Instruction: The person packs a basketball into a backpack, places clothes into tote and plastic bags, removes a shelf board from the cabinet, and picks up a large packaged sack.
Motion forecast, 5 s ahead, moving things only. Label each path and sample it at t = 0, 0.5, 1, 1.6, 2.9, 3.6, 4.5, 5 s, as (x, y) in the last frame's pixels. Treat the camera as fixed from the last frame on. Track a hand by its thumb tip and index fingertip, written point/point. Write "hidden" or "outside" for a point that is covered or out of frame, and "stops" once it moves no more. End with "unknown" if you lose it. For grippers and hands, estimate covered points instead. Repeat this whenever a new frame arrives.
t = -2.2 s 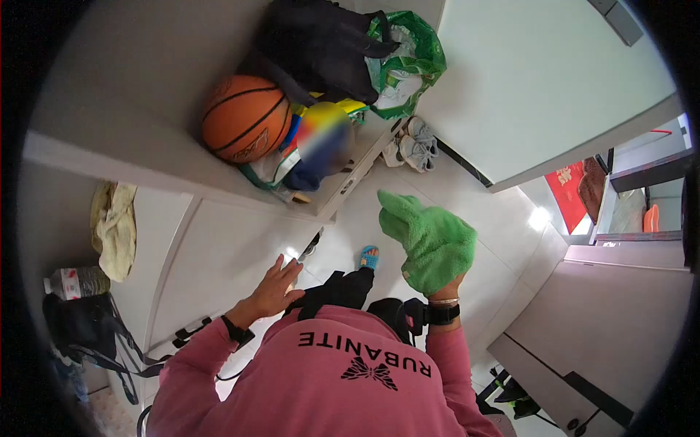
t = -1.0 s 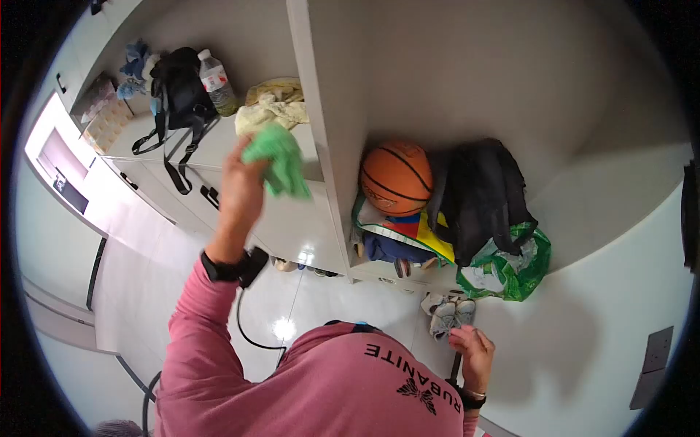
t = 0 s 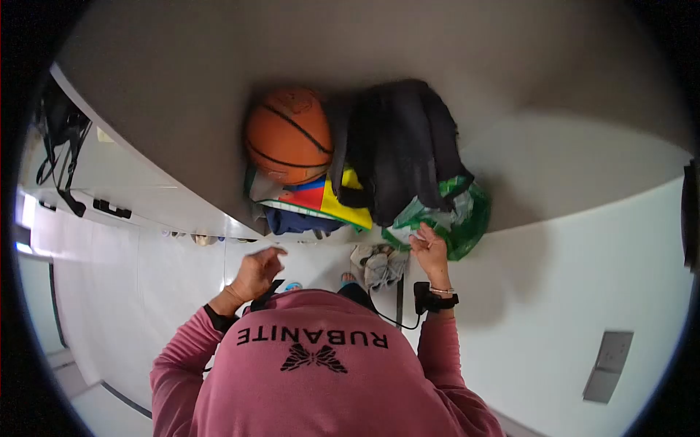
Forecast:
large black backpack: (400, 147) (391, 150) (400, 138) (465, 92) (244, 363) (281, 349) (284, 348) (290, 362)
left hand: (279, 265)/(282, 254) (311, 309)/(306, 306) (312, 328)/(307, 324) (329, 309)/(324, 305) outside (261, 386)/(257, 379) (271, 387)/(264, 384) (293, 416)/(286, 407)
right hand: (411, 233)/(420, 221) (415, 109)/(428, 77) (433, 88)/(442, 72) (559, 28)/(571, 18) (318, 433)/outside (353, 336)/(345, 328) (472, 235)/(480, 227) (316, 312)/(329, 292)

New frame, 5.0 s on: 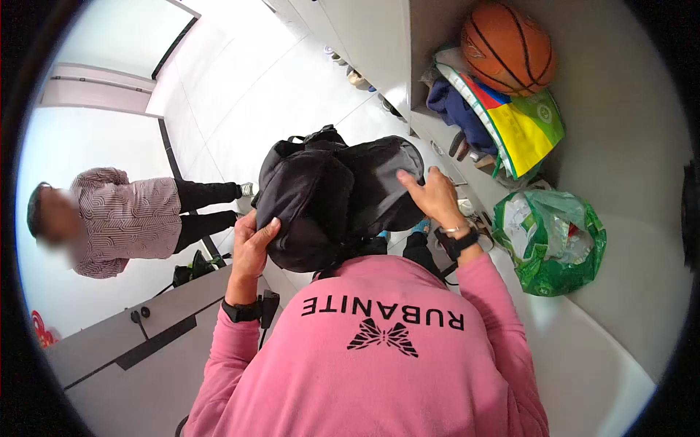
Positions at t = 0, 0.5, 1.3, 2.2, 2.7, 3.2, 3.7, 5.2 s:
large black backpack: (328, 202) (305, 219) (347, 193) (364, 173) (395, 156) (442, 124) (440, 109) (334, 114)
orange basketball: (507, 49) (507, 49) (507, 49) (507, 49) (506, 49) (506, 64) (512, 71) (406, 189)
left hand: (277, 219)/(282, 210) (251, 236)/(254, 230) (338, 199)/(340, 203) (319, 161)/(322, 163) (348, 135)/(352, 139) (465, 68)/(458, 75) (473, 60)/(460, 76) (309, 129)/(316, 94)
right hand: (403, 173)/(429, 176) (368, 196)/(375, 207) (325, 236)/(333, 233) (537, 72)/(561, 80) (524, 21)/(536, 18) (535, 73)/(549, 56) (547, 48)/(544, 54) (478, 116)/(437, 120)

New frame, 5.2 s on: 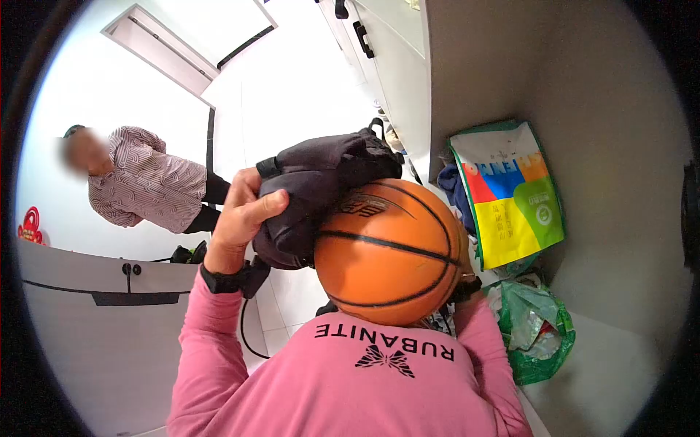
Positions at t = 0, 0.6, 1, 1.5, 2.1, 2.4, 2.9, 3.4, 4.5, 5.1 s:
large black backpack: (312, 186) (309, 213) (293, 201) (271, 199) (283, 232) (280, 239) (288, 237) (320, 251) (314, 261) (298, 234)
orange basketball: (388, 251) (388, 253) (380, 245) (324, 236) (342, 236) (334, 245) (322, 247) (337, 255) (324, 264) (328, 235)
multicolored tote bag: (509, 197) (509, 197) (509, 197) (509, 197) (509, 197) (509, 197) (509, 197) (509, 197) (554, 158) (429, 240)
left hand: (288, 194)/(309, 166) (285, 227)/(308, 197) (252, 223)/(277, 196) (254, 216)/(256, 221) (269, 216)/(273, 226) (269, 233)/(277, 244) (257, 227)/(262, 242) (278, 226)/(286, 233) (269, 248)/(277, 254) (274, 207)/(288, 214)
right hand: (461, 204)/(426, 200) (456, 216)/(448, 239) (423, 250)/(418, 244) (391, 195)/(399, 202) (385, 220)/(393, 215) (361, 225)/(370, 224) (365, 235)/(375, 234) (423, 241)/(428, 243) (635, 255)/(635, 233) (505, 328)/(519, 309)

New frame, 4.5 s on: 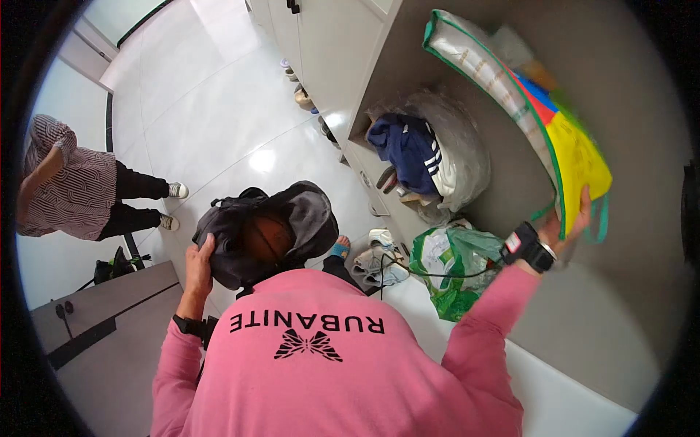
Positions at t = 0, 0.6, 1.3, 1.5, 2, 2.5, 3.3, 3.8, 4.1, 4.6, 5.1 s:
large black backpack: (262, 235) (247, 205) (215, 163) (229, 196) (232, 210) (200, 220) (220, 217) (303, 199) (317, 192) (304, 218) (304, 218)
orange basketball: (266, 237) (272, 203) (258, 209) (255, 211) (246, 215) (220, 214) (288, 213) (315, 212) (327, 208) (322, 200) (322, 200)
multicolored tote bag: (536, 115) (420, 186) (297, 165) (320, 161) (410, 221) (327, 180) (301, 218) (356, 205) (357, 201) (368, 190) (339, 164)
left hand: (209, 231)/(218, 236) (213, 178)/(227, 184) (193, 125)/(212, 135) (207, 162)/(217, 169) (189, 201)/(200, 206) (131, 230)/(132, 239) (203, 208)/(213, 215) (285, 189)/(284, 198) (293, 196)/(291, 197) (312, 196)/(313, 198) (329, 179)/(329, 179)
right hand: (584, 191)/(580, 175) (481, 261)/(490, 242) (319, 168)/(308, 157) (381, 165)/(381, 157) (433, 252)/(438, 238) (327, 168)/(338, 175) (240, 214)/(254, 217) (338, 207)/(345, 212) (339, 202)/(347, 203) (362, 211)/(369, 211) (330, 204)/(332, 192)

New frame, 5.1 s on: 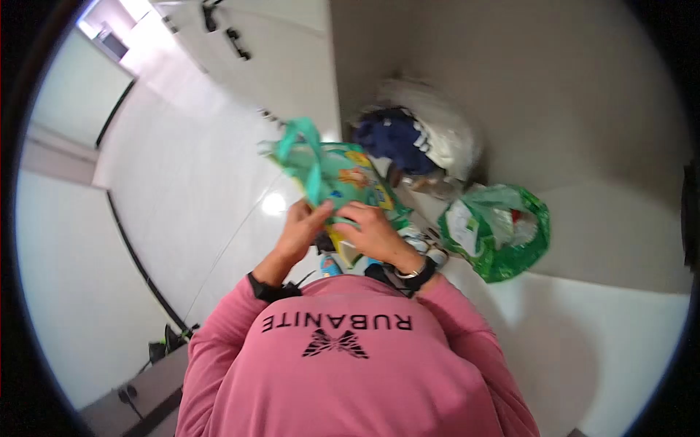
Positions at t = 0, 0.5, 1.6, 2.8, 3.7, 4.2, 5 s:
multicolored tote bag: (337, 184) (314, 173) (308, 214) (254, 258) (261, 254) (256, 241) (196, 244)
navy and white clothes with clear plastic bag: (410, 139) (410, 139) (410, 139) (427, 113) (482, 123) (571, 136) (215, 302)
left hand: (330, 202)/(332, 201) (256, 216)/(259, 202) (268, 228)/(270, 222) (236, 280)/(234, 274) (237, 262)/(241, 257) (231, 247)/(236, 245) (186, 244)/(195, 244)
right hand: (340, 223)/(338, 212) (399, 178)/(399, 176) (332, 256)/(323, 255) (450, 100)/(451, 89) (519, 123)/(522, 105) (628, 149)/(632, 139) (192, 307)/(178, 294)

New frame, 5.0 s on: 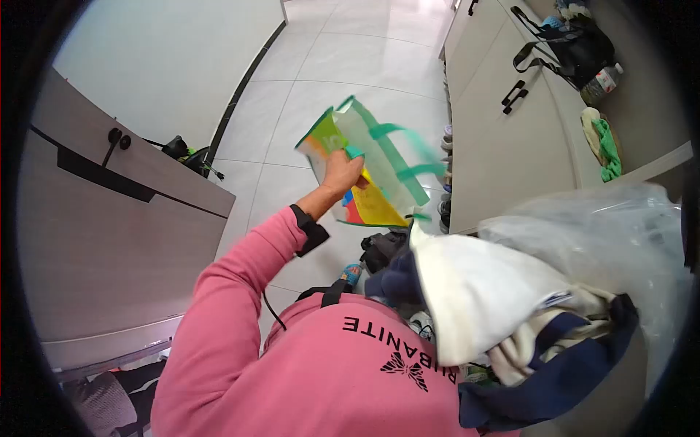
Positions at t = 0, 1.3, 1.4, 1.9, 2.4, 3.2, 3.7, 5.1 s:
multicolored tote bag: (366, 166) (414, 129) (417, 142) (445, 138) (525, 233) (508, 215) (513, 218) (465, 170)
navy and white clothes with clear plastic bag: (520, 306) (474, 297) (486, 300) (488, 300) (473, 298) (460, 302) (482, 298) (472, 285)
left hand: (364, 157)/(363, 164) (415, 145)/(412, 113) (425, 159)/(421, 127) (460, 172)/(453, 146) (484, 252)/(505, 218) (469, 252)/(493, 230) (469, 192)/(480, 186) (462, 206)/(472, 195)
right hand: (501, 287)/(498, 264) (490, 293)/(499, 269) (496, 302)/(508, 273) (470, 307)/(481, 254) (457, 287)/(474, 237) (466, 277)/(476, 252) (490, 281)/(495, 280) (483, 248)/(477, 243)

